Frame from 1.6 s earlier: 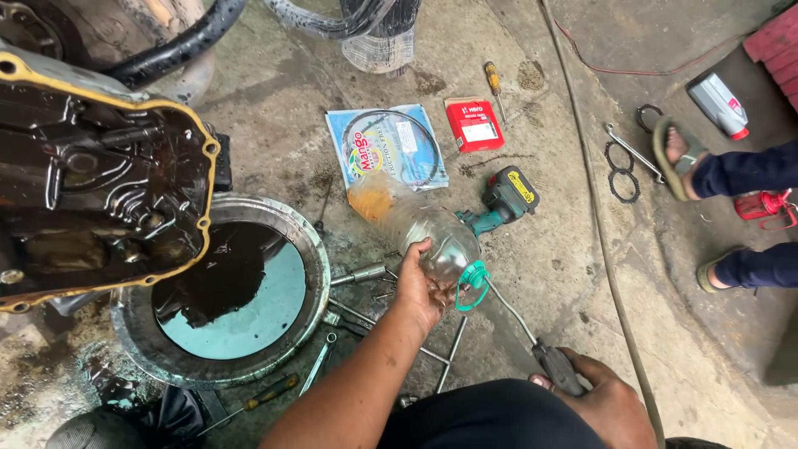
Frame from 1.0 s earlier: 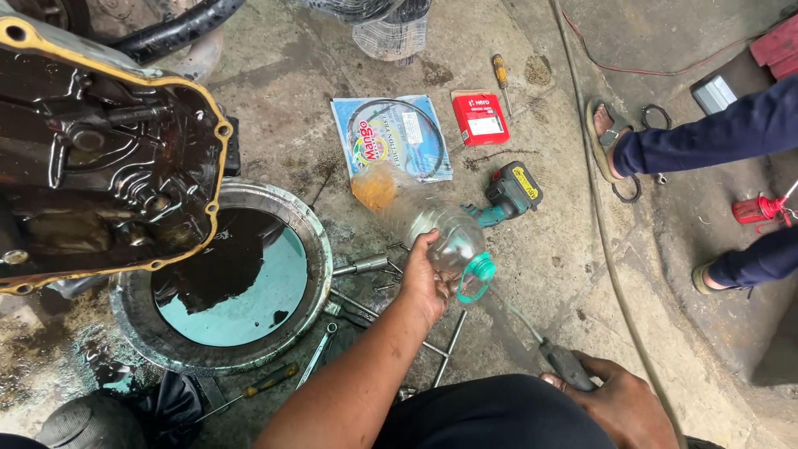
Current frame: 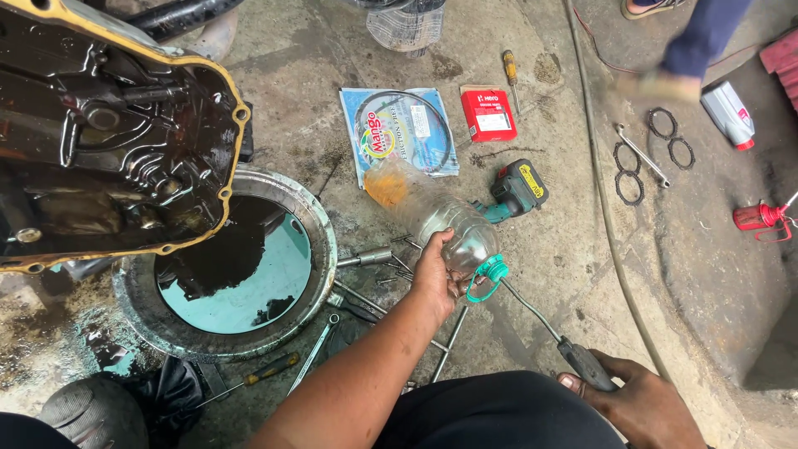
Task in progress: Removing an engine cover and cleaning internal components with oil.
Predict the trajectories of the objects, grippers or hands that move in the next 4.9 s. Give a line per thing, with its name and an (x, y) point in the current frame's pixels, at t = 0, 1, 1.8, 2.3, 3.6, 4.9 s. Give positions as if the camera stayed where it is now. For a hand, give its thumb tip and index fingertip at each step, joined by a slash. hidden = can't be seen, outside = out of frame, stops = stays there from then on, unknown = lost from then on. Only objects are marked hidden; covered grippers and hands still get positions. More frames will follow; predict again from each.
clear plastic bottle with green cap: (431, 217) (431, 215) (427, 216) (428, 216) (430, 216) (713, 58)
left hand: (450, 230)/(463, 242) (451, 227)/(465, 240) (449, 234)/(469, 247) (450, 234)/(466, 247) (452, 234)/(471, 252) (691, 129)/outside

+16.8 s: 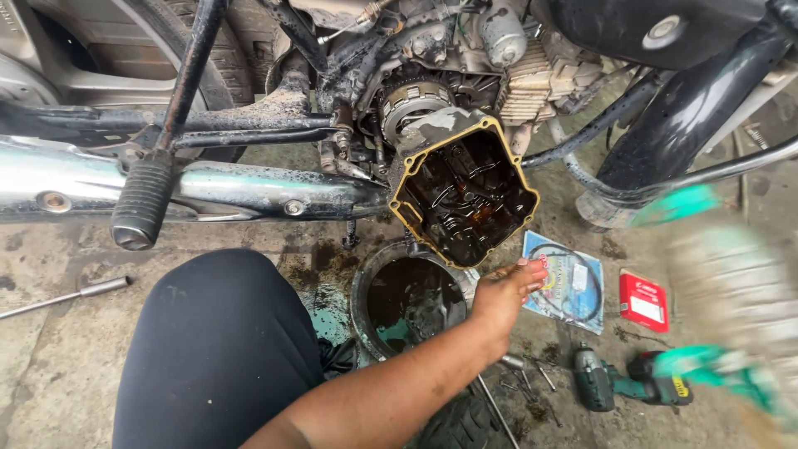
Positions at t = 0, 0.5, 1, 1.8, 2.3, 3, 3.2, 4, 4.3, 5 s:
metal engine cover with yellow gasket: (464, 190) (464, 190) (464, 190) (559, 232) (556, 245) (536, 335) (540, 354) (625, 307) (643, 276) (616, 280)
left hand: (528, 263)/(542, 267) (431, 288)/(432, 285) (396, 138)/(393, 147) (475, 174)/(486, 201) (472, 229)/(508, 238) (473, 287)/(475, 321) (474, 309)/(485, 348) (509, 292)/(545, 315) (527, 266)/(556, 275) (526, 255)/(540, 257)

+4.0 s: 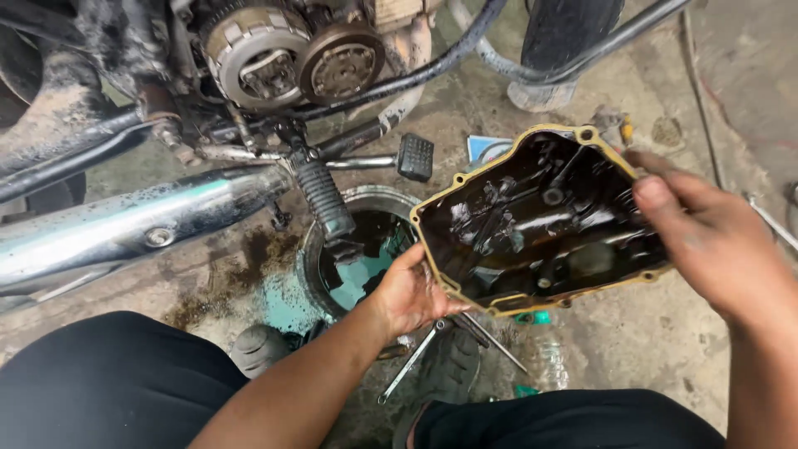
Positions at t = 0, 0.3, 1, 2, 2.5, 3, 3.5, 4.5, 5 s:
metal engine cover with yellow gasket: (549, 221) (554, 188) (524, 202) (555, 158) (547, 252) (521, 256) (526, 255) (508, 254) (508, 254)
round metal oil drain pan: (368, 256) (368, 256) (368, 256) (368, 256) (368, 256) (368, 256) (381, 278) (356, 232) (362, 184)
left hand: (428, 238)/(473, 249) (435, 205)/(470, 205) (435, 189)/(452, 185) (424, 173)/(456, 184) (460, 209)/(477, 226) (463, 211)/(467, 234) (337, 294)/(326, 297) (326, 289)/(314, 296) (340, 241)/(339, 245)
right hand: (642, 183)/(638, 168) (658, 196)/(696, 141) (506, 316)/(583, 196) (652, 283)/(738, 146) (619, 277)/(585, 268) (584, 280)/(563, 283) (579, 290)/(573, 292) (516, 259)/(515, 258) (528, 259)/(525, 258)

